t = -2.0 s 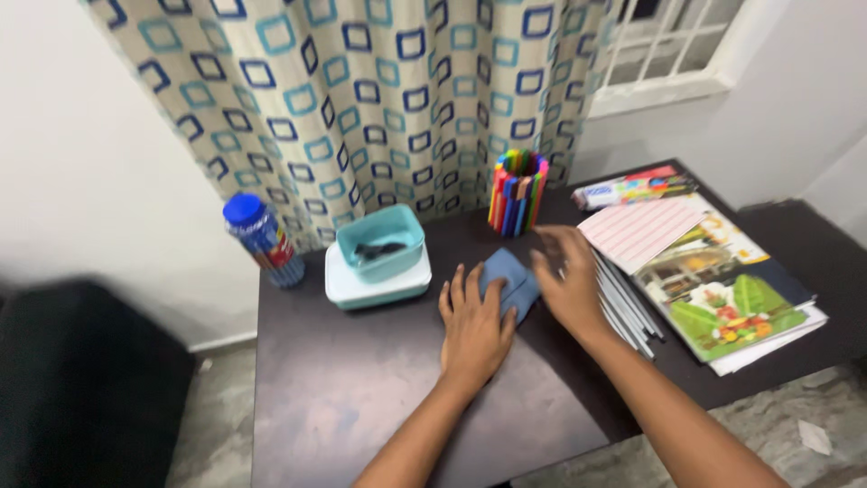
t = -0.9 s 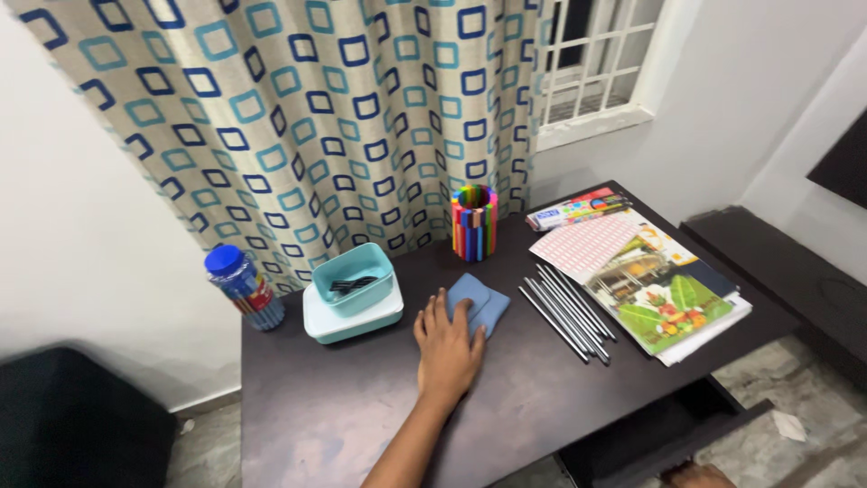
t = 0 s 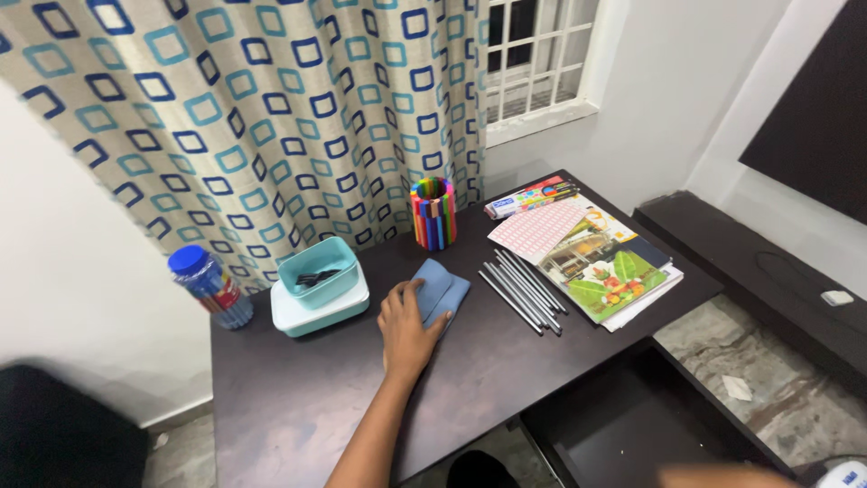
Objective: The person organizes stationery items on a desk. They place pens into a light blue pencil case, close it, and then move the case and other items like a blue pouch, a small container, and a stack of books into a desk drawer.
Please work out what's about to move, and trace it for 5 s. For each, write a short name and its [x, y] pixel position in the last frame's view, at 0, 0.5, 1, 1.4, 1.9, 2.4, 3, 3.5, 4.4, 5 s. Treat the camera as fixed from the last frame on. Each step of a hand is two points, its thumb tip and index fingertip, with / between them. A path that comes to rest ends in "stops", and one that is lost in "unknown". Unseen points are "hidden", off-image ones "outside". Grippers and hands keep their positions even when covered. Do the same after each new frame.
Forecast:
teal box with white lid: [321, 306] [321, 306] [324, 299] [318, 310] [308, 306] [593, 341] [625, 438] [606, 454] [589, 447] [589, 447]
small open teal container with black cable: [320, 271] [320, 271] [337, 252] [385, 254] [385, 259] [373, 256] stops
left hand: [449, 317]/[419, 283] [353, 310]/[321, 283] [328, 337]/[288, 323] [331, 341]/[289, 344] [328, 339]/[289, 349] [570, 385]/[532, 346] [586, 456]/[586, 430] [560, 439]/[573, 425] [492, 366]/[504, 357] [342, 289]/[335, 254]
right hand: [618, 461]/[611, 458] [373, 285]/[359, 247] [368, 261]/[371, 252] [400, 265]/[409, 257] [380, 256]/[395, 255] [636, 336]/[628, 320] [651, 446]/[655, 440] [626, 468]/[635, 458] [540, 349]/[542, 345] [403, 284]/[399, 253]

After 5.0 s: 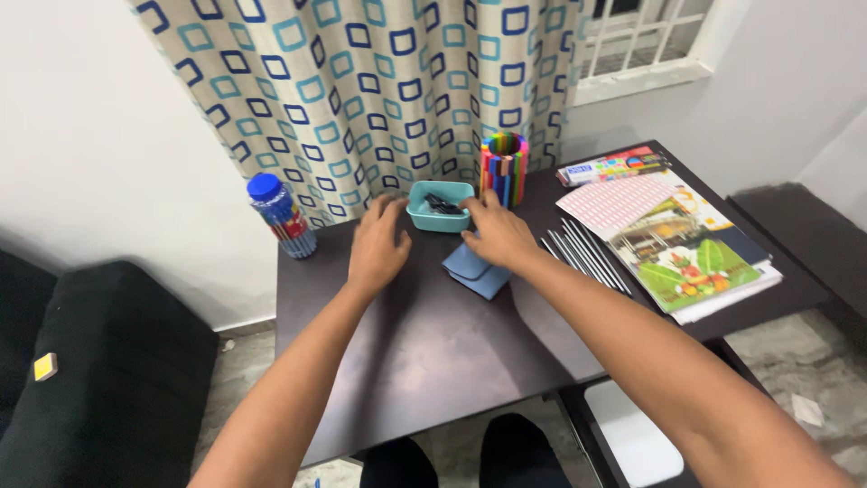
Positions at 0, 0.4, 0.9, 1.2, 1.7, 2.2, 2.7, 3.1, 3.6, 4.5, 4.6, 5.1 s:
small open teal container with black cable: [442, 206] [436, 205] [450, 194] [597, 251] [789, 394] [688, 407] [680, 388] stops
pen jar with blue lid: [282, 216] [282, 216] [282, 216] [282, 216] [282, 216] [282, 216] [282, 216] [289, 216] [333, 221] [783, 410] [812, 467] [718, 387]
left hand: [405, 233]/[402, 198] [293, 172]/[279, 149] [409, 260]/[394, 231] [415, 269]/[402, 250] [465, 275]/[456, 246] [496, 300]/[495, 273] [352, 239]/[339, 204] [304, 216]/[281, 172] [325, 197]/[308, 184] outside/[803, 435] outside [614, 325]/[625, 304]
right hand: [465, 237]/[464, 206] [459, 229]/[459, 206] [469, 213]/[476, 206] [637, 288]/[644, 273] [816, 449]/[828, 439] [701, 444]/[706, 438] [656, 393]/[668, 390] [483, 282]/[508, 284] [406, 255]/[409, 212] [798, 432]/[773, 408] [798, 448]/[767, 431] [713, 412]/[738, 378]

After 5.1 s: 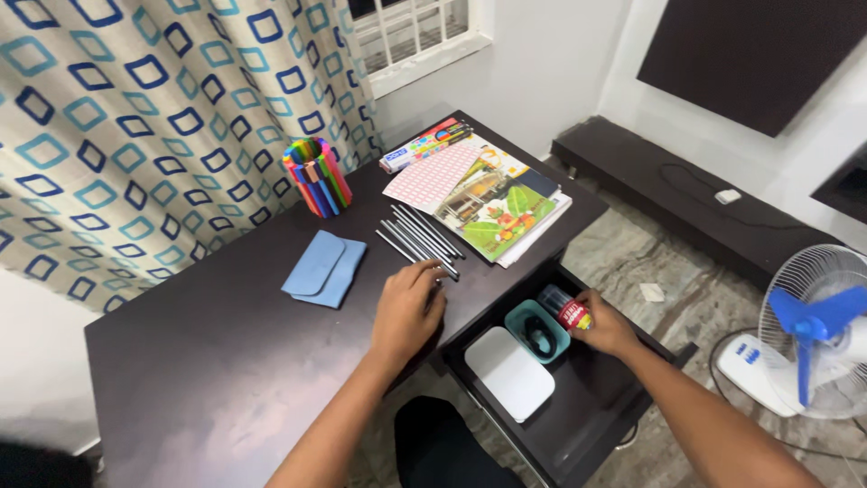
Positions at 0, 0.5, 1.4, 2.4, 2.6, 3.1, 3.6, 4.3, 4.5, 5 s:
pink patterned label sheet: [431, 178] [431, 178] [428, 174] [544, 338] [547, 374] [519, 371] stops
left hand: [442, 296]/[443, 274] [413, 274]/[416, 258] [408, 260]/[403, 242] [505, 353]/[485, 313] [549, 410]/[541, 371] [524, 409]/[504, 373] [523, 356]/[519, 342] [386, 241]/[391, 222] stops
right hand: [572, 332]/[581, 297] [571, 289]/[568, 280] [422, 210]/[430, 199] [614, 336]/[596, 338] [621, 382]/[597, 378] [570, 381]/[548, 372] [564, 261]/[545, 259] [431, 193]/[432, 190] [436, 175]/[437, 168] [421, 167]/[406, 148]

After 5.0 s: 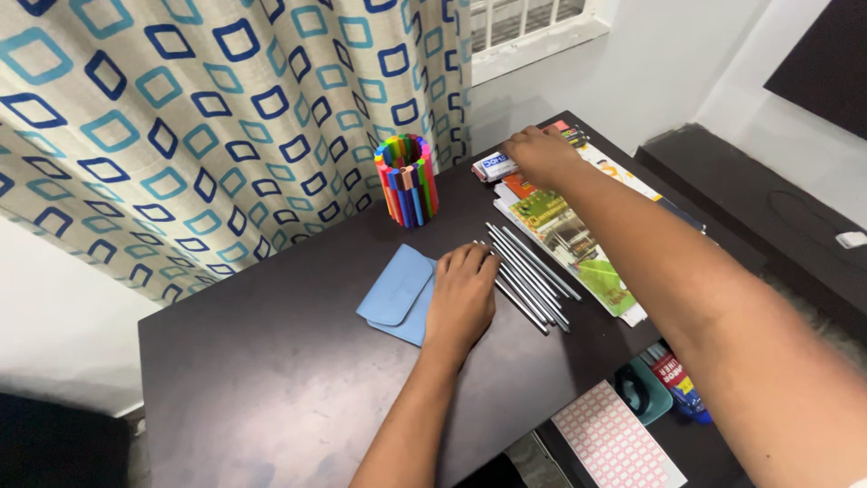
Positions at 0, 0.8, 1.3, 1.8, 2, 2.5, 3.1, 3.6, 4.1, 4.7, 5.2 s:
colorful DOMS pencil box: [528, 153] [746, 350] [722, 444] outside outside outside outside stops
red and white pencil box: [522, 146] [522, 146] [522, 146] [522, 146] [522, 146] [522, 146] [522, 146] [528, 146] [568, 130] [813, 336] [736, 425]
left hand: [486, 278]/[497, 259] [486, 289]/[495, 266] [489, 285]/[497, 267] [488, 285]/[494, 267] [489, 284]/[496, 267] [484, 271]/[493, 254] [488, 192]/[497, 163] [489, 176]/[492, 150] [521, 181]/[518, 155] [736, 446]/[732, 402] [672, 487]/[678, 465]
right hand: [520, 178]/[504, 153] [748, 369]/[713, 343] [702, 467]/[696, 464] [696, 474]/[672, 451] [683, 487]/[665, 468] [678, 460]/[685, 447] [612, 231]/[608, 216] [609, 236]/[609, 221] [610, 234]/[613, 222] outside [768, 401]/[796, 387]

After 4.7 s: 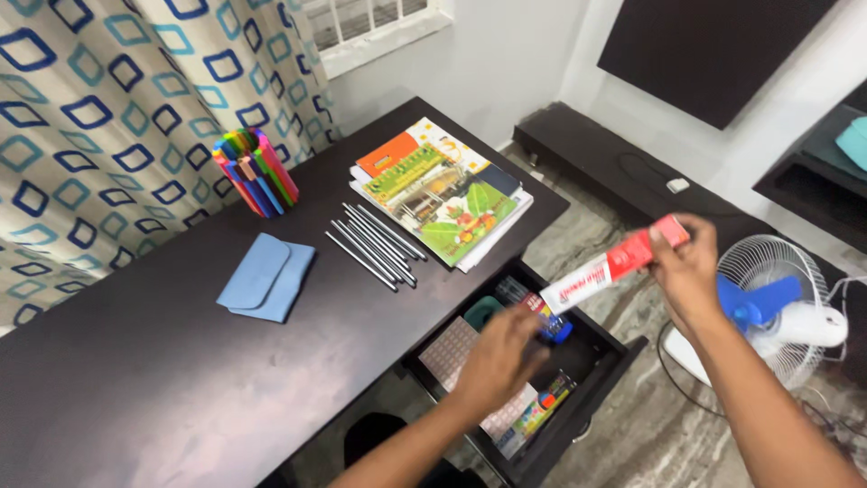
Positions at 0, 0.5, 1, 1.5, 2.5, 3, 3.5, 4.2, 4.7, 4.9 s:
pink patterned label sheet: [467, 371] [475, 374] [467, 360] [473, 370] [485, 390] stops
red and white pencil box: [614, 264] [588, 352] [541, 393] [534, 388] hidden hidden [545, 383] stops
silver striped pencil: hidden hidden hidden hidden hidden [373, 248] [571, 269] [544, 426] [546, 435] hidden
left hand: [545, 355]/[539, 321] [532, 408]/[537, 390] [498, 391]/[521, 369] [528, 417]/[542, 365] [340, 277]/[353, 259] [318, 269]/[322, 241] [326, 268]/[330, 244] [338, 269]/[341, 246] [353, 279]/[362, 253] [355, 270]/[370, 261]
right hand: [656, 234]/[672, 220] [606, 327]/[625, 311] [571, 372]/[571, 357] [560, 376]/[563, 359] [371, 278]/[380, 270] [375, 264]/[377, 245] [569, 280]/[608, 229] [558, 405]/[560, 396] [561, 416]/[561, 415] [563, 405]/[552, 405]

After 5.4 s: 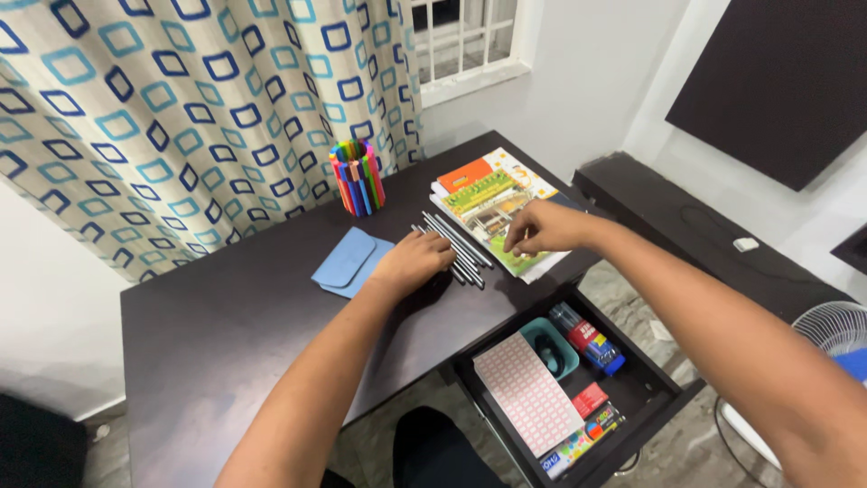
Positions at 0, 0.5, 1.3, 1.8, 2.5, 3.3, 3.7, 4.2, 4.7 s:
silver striped pencil: hidden hidden [523, 204] [649, 296] [596, 417] [588, 441] stops
left hand: [442, 264]/[443, 264] [440, 269]/[442, 264] [519, 203]/[497, 161] [626, 323]/[616, 317] [566, 438]/[571, 431] [579, 390]/[579, 382] [432, 231]/[440, 227] [426, 250]/[435, 244] [427, 254]/[426, 248]
right hand: [520, 252]/[509, 252] [492, 262]/[484, 259] [548, 204]/[529, 225] [681, 268]/[678, 262] [613, 399]/[617, 398] [591, 341]/[602, 341] [513, 196]/[514, 192] [448, 261]/[458, 249] [450, 259]/[457, 254]

